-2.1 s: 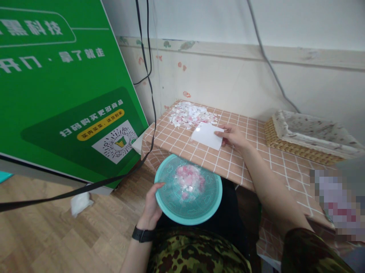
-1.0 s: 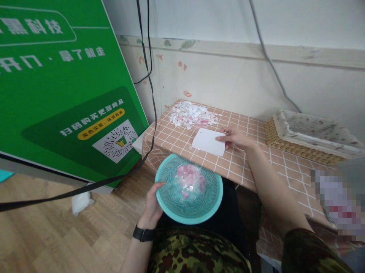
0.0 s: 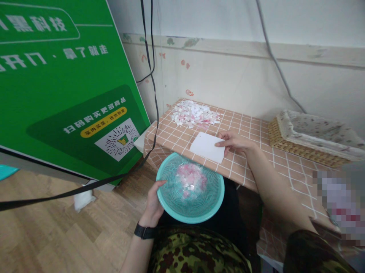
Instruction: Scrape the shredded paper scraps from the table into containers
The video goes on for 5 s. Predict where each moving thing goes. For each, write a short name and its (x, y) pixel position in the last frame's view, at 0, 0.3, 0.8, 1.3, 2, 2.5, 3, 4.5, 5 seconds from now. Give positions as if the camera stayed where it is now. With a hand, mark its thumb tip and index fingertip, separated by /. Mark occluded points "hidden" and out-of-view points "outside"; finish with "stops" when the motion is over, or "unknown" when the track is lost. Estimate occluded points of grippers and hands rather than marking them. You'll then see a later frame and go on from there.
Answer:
white plastic scraper card: (208, 147) (211, 143) (226, 126) (218, 129) (216, 131) (216, 135) (214, 133) (215, 136) (210, 137)
right hand: (217, 147)/(218, 143) (221, 142)/(221, 138) (233, 123)/(234, 124) (227, 126)/(228, 126) (224, 127)/(225, 127) (223, 130)/(225, 130) (221, 129)/(222, 129) (221, 132)/(223, 131) (218, 133)/(219, 133)

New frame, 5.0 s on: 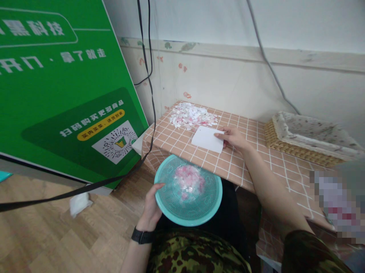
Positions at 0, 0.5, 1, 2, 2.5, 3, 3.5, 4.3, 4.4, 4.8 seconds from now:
white plastic scraper card: (208, 139) (208, 139) (202, 140) (212, 131) (207, 133) (203, 135) (198, 143) (211, 132) (210, 133) (218, 128)
right hand: (215, 135)/(217, 135) (215, 135)/(216, 136) (210, 137)/(211, 136) (219, 128)/(219, 126) (215, 130)/(214, 128) (211, 132)/(209, 129) (205, 140)/(205, 139) (219, 128)/(219, 128) (218, 129)/(218, 129) (226, 125)/(226, 126)

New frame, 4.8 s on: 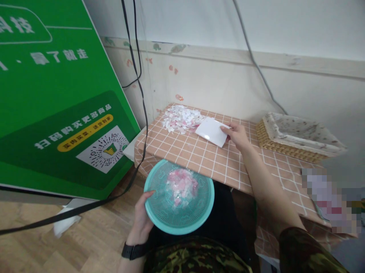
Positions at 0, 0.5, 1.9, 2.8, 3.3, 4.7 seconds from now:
white plastic scraper card: (212, 131) (211, 133) (191, 148) (203, 129) (200, 131) (205, 140)
right hand: (220, 128)/(221, 129) (217, 129)/(218, 130) (198, 144)/(199, 145) (213, 131)/(211, 127) (212, 132)/(209, 130) (212, 135)/(211, 136)

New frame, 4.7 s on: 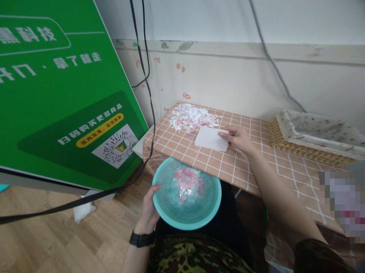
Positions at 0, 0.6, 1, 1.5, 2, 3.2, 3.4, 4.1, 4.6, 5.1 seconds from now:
white plastic scraper card: (212, 139) (213, 136) (209, 142) (209, 142) (202, 150) (205, 139) (211, 134) (205, 140) (203, 139) (197, 154)
teal plastic colander: (186, 193) (187, 194) (187, 193) (187, 193) (187, 192) (183, 192) (181, 191) stops
left hand: (163, 185)/(165, 186) (162, 186)/(165, 185) (162, 185)/(165, 184) (162, 185)/(166, 184) (162, 185)/(166, 184) (157, 183)/(159, 185) (156, 183)/(159, 183) stops
right hand: (219, 134)/(219, 135) (221, 131)/(220, 131) (218, 137)/(219, 137) (217, 137)/(218, 137) (210, 147)/(211, 147) (215, 133)/(212, 133) (218, 129)/(217, 129) (212, 133)/(211, 133) (210, 135)/(210, 134) (204, 147)/(203, 147)

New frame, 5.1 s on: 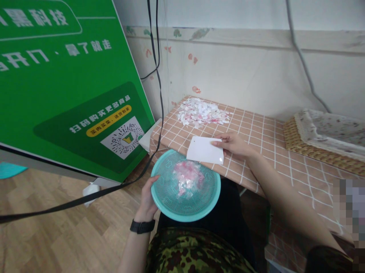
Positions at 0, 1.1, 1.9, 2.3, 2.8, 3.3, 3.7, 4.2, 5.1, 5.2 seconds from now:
white plastic scraper card: (205, 150) (217, 128) (217, 127) (215, 128) (210, 125) (215, 125) (212, 129) (208, 132) (211, 130) (209, 128)
right hand: (214, 143)/(213, 143) (225, 125)/(224, 125) (226, 124)/(225, 122) (224, 124)/(223, 124) (218, 120)/(217, 121) (222, 120)/(222, 120) (219, 123)/(218, 124) (215, 125)/(213, 124) (218, 124)/(216, 124) (217, 123)/(216, 123)

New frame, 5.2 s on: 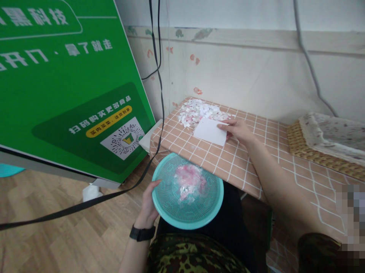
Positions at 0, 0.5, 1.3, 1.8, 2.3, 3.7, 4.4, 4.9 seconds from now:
white plastic scraper card: (210, 131) (211, 133) (203, 138) (201, 135) (205, 129) (215, 147) (202, 144) (209, 131)
right hand: (219, 126)/(218, 125) (218, 127)/(216, 126) (210, 133)/(209, 133) (208, 131)/(209, 131) (214, 125)/(213, 125) (220, 141)/(219, 140) (210, 140)/(210, 140) (220, 124)/(219, 124)

